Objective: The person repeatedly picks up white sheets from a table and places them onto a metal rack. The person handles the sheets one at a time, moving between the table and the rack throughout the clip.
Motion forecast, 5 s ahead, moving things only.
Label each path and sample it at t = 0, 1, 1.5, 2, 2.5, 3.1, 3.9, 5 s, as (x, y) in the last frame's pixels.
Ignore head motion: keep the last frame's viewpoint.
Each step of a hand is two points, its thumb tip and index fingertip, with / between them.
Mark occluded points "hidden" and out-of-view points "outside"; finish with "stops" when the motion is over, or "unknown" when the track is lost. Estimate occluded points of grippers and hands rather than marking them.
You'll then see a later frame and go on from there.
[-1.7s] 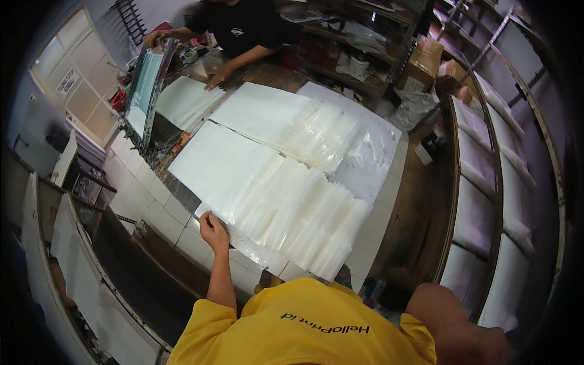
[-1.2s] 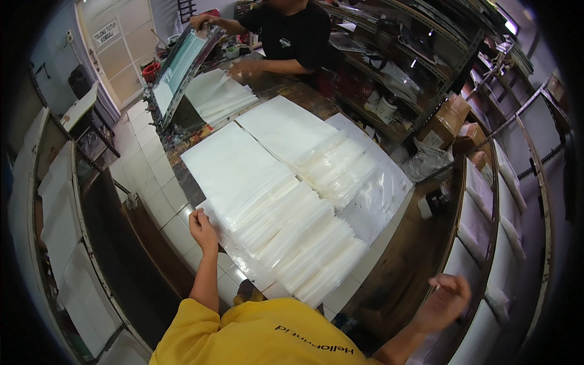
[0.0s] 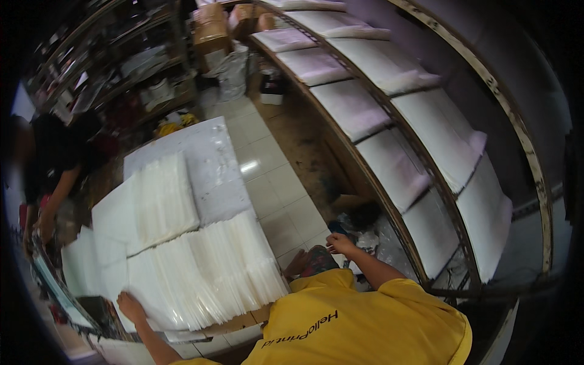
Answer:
translucent white printed sheet: (111, 269) (291, 210) (349, 173) (426, 140) (426, 156) hidden hidden hidden
translucent white printed sheet: hidden hidden hidden hidden hidden hidden (112, 258) (325, 215)
left hand: (127, 296)/(126, 295) (341, 249)/(340, 247) (336, 278)/(332, 276) (325, 299)/(322, 301) (324, 297)/(321, 299) (339, 270)/(335, 270) (138, 285)/(132, 281) (337, 248)/(338, 241)
right hand: (326, 238)/(326, 240) (344, 231)/(349, 225) (384, 162)/(384, 158) (458, 177)/(458, 177) (450, 178)/(452, 178) (440, 177)/(442, 176) (330, 237)/(331, 238) (349, 245)/(345, 233)

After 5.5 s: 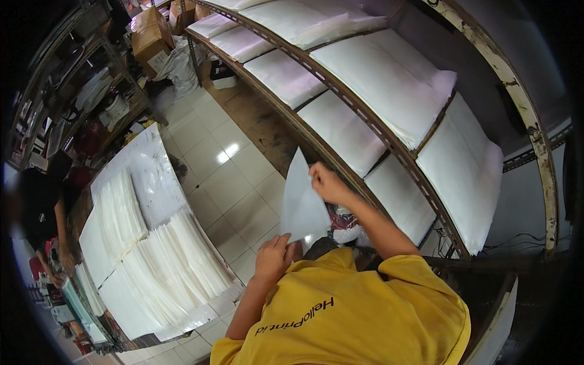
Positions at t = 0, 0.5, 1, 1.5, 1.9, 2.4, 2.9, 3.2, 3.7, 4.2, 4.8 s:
translucent white printed sheet: (301, 201) (329, 120) (343, 130) stops
translucent white printed sheet: hidden hidden hidden hidden hidden hidden hidden (100, 301) (99, 301) (161, 252) (311, 241)
left hand: (293, 246)/(289, 237) (281, 257)/(276, 251) (281, 251)/(278, 244) (284, 256)/(281, 250) (282, 257)/(278, 250) (198, 285)/(191, 278) (140, 324)/(133, 323) (127, 311)/(113, 309) (125, 305)/(124, 303) (208, 278)/(206, 274) (301, 310)/(300, 305)
right hand: (314, 179)/(313, 173) (373, 130)/(379, 128) (377, 138)/(383, 136) (379, 142)/(387, 141) (381, 150)/(387, 148) (315, 201)/(316, 202) (289, 229)/(291, 226) (296, 236)/(298, 232) (307, 233)/(308, 233) (223, 290)/(211, 266) (339, 234)/(342, 229)

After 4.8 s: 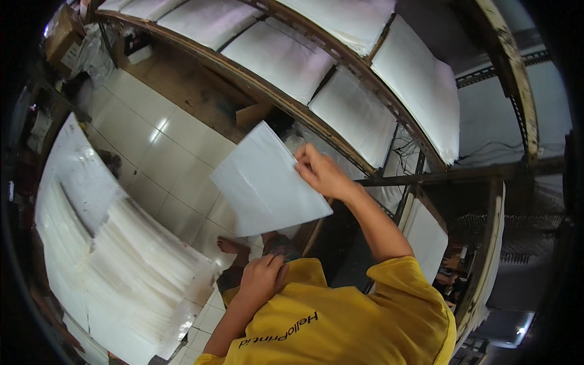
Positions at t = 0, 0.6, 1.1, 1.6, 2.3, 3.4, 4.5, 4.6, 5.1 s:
translucent white printed sheet: (269, 182) (361, 79) (383, 89) (384, 85) hidden hidden hidden hidden hidden
translucent white printed sheet: hidden hidden hidden hidden hidden hidden (94, 357) (94, 349) (91, 338)
left hand: (285, 267)/(281, 262) (262, 260)/(259, 258) (268, 261)/(266, 258) (267, 263)/(265, 261) (295, 231)/(291, 226) (140, 346)/(139, 344) (105, 342)/(98, 345) (111, 337)/(101, 339) (112, 335)/(111, 334)
right hand: (298, 167)/(300, 160) (408, 88)/(404, 90) (411, 103)/(413, 104) (414, 104)/(415, 104) (400, 110)/(401, 105) (250, 202)/(251, 199) (270, 208)/(271, 207) (270, 210)/(272, 208) (271, 215)/(273, 216)

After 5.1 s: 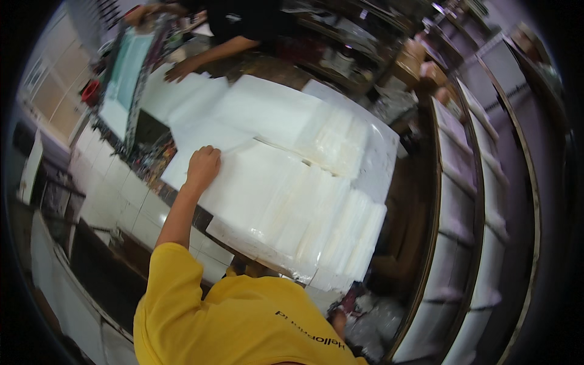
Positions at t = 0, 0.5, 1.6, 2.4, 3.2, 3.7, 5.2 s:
translucent white printed sheet: (208, 120) (381, 216) (416, 303) (400, 328) (397, 326) (399, 327) (424, 331)
left hand: (216, 158)/(216, 155) (356, 249)/(365, 248) (359, 307)/(362, 303) (367, 312)/(369, 307) (362, 313)/(365, 309) (362, 315)/(364, 310) (206, 178)/(206, 174)
right hand: (339, 308)/(336, 309) (381, 281)/(393, 262) (427, 324)/(430, 325) (409, 359)/(407, 362) (406, 358)/(405, 361) (406, 359)/(405, 362) (385, 267)/(387, 261)

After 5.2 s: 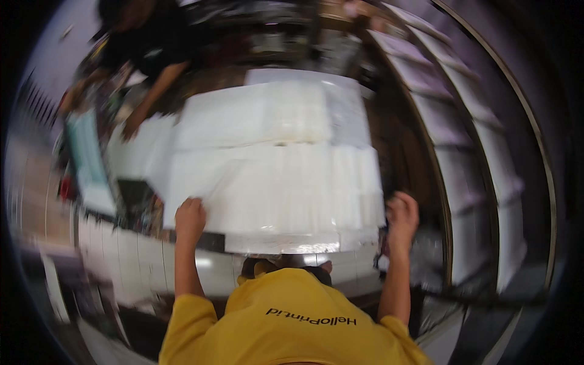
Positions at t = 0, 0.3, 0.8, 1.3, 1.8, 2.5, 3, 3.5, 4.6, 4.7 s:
translucent white printed sheet: (187, 164) (249, 161) (389, 211) (511, 337) outside outside (494, 357) hidden hidden hidden
left hand: (201, 206)/(199, 202) (271, 204)/(277, 196) (389, 259)/(403, 250) (398, 266)/(404, 263) (400, 274)/(404, 270) (394, 280)/(399, 277) (372, 279)/(375, 274) (259, 232)/(256, 222) (231, 219)/(227, 211) (231, 218)/(226, 210)
right hand: (398, 201)/(397, 195) (308, 224)/(307, 196) (448, 229)/(451, 219) unknown

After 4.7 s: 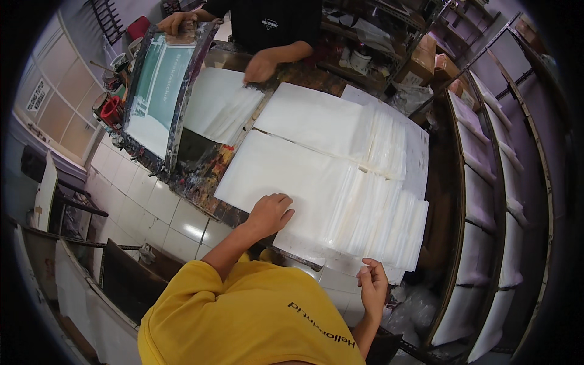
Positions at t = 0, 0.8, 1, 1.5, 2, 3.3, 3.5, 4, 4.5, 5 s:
translucent white printed sheet: hidden (266, 142) (289, 171) (333, 216) (356, 259) hidden hidden hidden hidden hidden
left hand: (291, 212)/(289, 203) (283, 183)/(283, 180) (315, 208)/(316, 206) (348, 286)/(352, 280) (336, 289)/(341, 285) (344, 268)/(348, 267) (347, 277)/(352, 275) (343, 283)/(348, 282) (344, 280)/(349, 277) (306, 184)/(305, 175)
right hand: (363, 269)/(363, 261) (354, 275)/(354, 269) (349, 271)/(356, 256) (370, 279)/(362, 271) (390, 301)/(394, 292) unknown

